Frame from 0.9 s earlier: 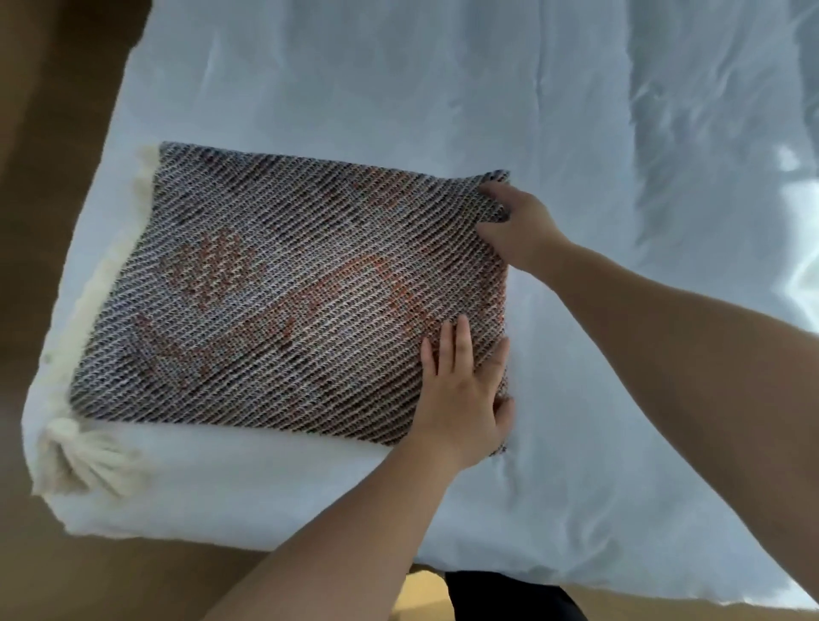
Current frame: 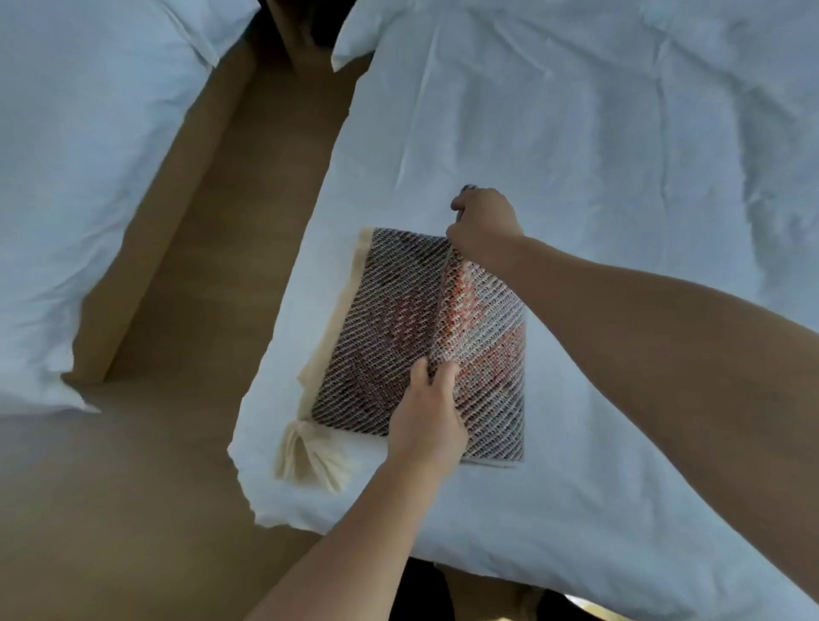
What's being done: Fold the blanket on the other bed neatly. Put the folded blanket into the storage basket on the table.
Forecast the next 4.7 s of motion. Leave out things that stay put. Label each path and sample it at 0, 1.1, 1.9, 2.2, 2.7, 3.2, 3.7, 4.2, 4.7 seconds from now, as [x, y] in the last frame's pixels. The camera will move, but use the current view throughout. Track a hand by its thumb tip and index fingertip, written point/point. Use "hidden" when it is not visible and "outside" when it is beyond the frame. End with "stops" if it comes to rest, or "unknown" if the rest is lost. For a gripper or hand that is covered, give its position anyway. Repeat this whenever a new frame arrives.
gray and orange knitted blanket: [416, 343] [406, 341] [403, 337] [402, 337] [404, 338] [760, 486] hidden hidden hidden
left hand: [446, 400]/[454, 361] [366, 332]/[352, 298] [365, 325]/[341, 292] [361, 296]/[342, 296] [372, 282]/[366, 281] [812, 293]/[717, 277] unknown
right hand: [460, 226]/[451, 199] [360, 263]/[375, 234] [404, 392]/[445, 373] [443, 332]/[483, 316] [457, 307]/[468, 306] outside unknown

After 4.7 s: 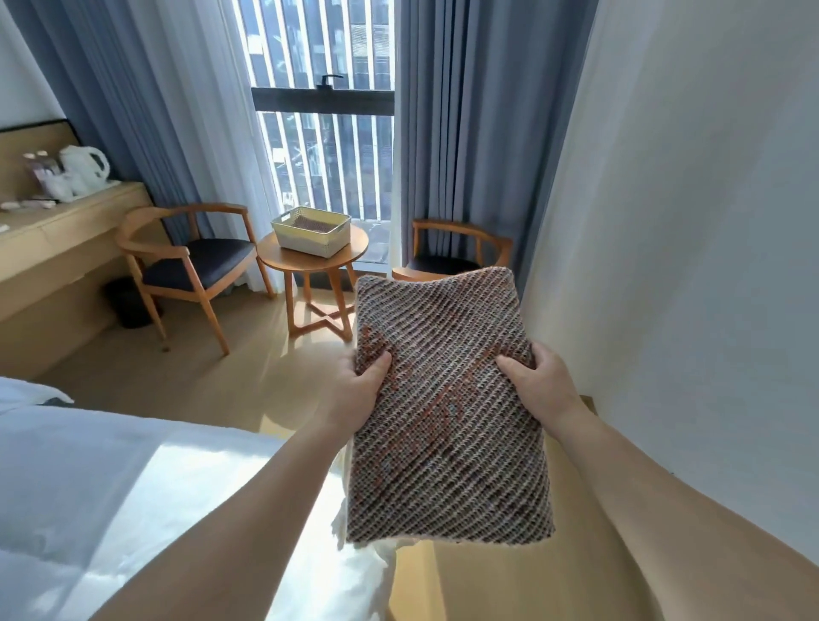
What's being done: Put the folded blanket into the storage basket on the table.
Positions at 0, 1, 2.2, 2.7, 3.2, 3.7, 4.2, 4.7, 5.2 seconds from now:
gray and orange knitted blanket: [447, 410] [432, 255] [350, 187] [339, 177] [316, 168] [312, 163] [311, 190] [312, 214] [314, 219]
left hand: [391, 350]/[384, 346] [401, 224]/[390, 236] [326, 168]/[323, 172] [317, 159]/[314, 163] [296, 151]/[294, 158] [292, 149]/[289, 158] [293, 187]/[287, 200] [294, 212]/[288, 227] [295, 221]/[286, 220]
right hand: [498, 353]/[501, 347] [448, 224]/[446, 223] [362, 172]/[362, 170] [350, 165]/[349, 164] [326, 157]/[329, 157] [319, 151]/[320, 151] [313, 179]/[311, 175] [313, 201]/[311, 200] [320, 211]/[316, 210]

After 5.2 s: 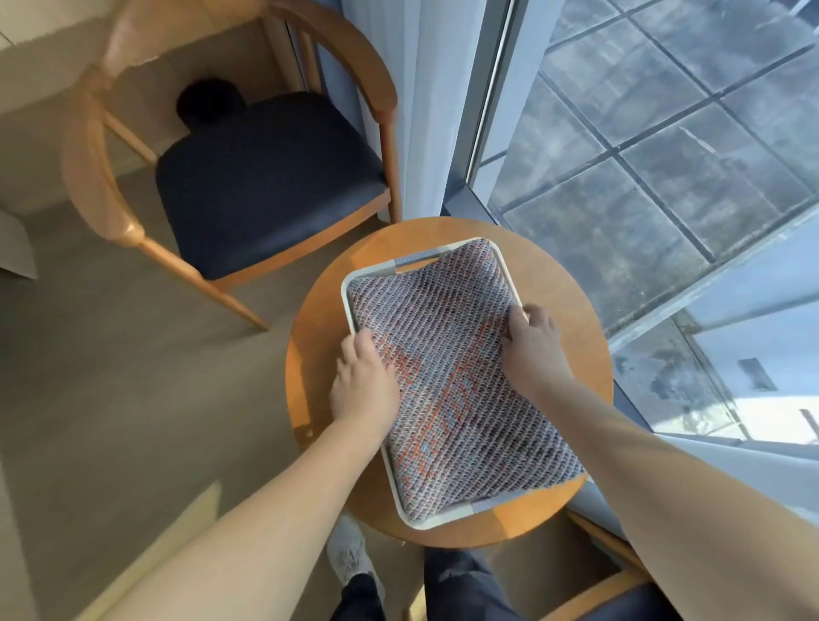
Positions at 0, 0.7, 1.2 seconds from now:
left hand: [385, 362]/[366, 329] [450, 444]/[428, 392] [451, 440]/[427, 389]
right hand: [509, 341]/[511, 311] [478, 418]/[499, 371] [480, 413]/[497, 366]

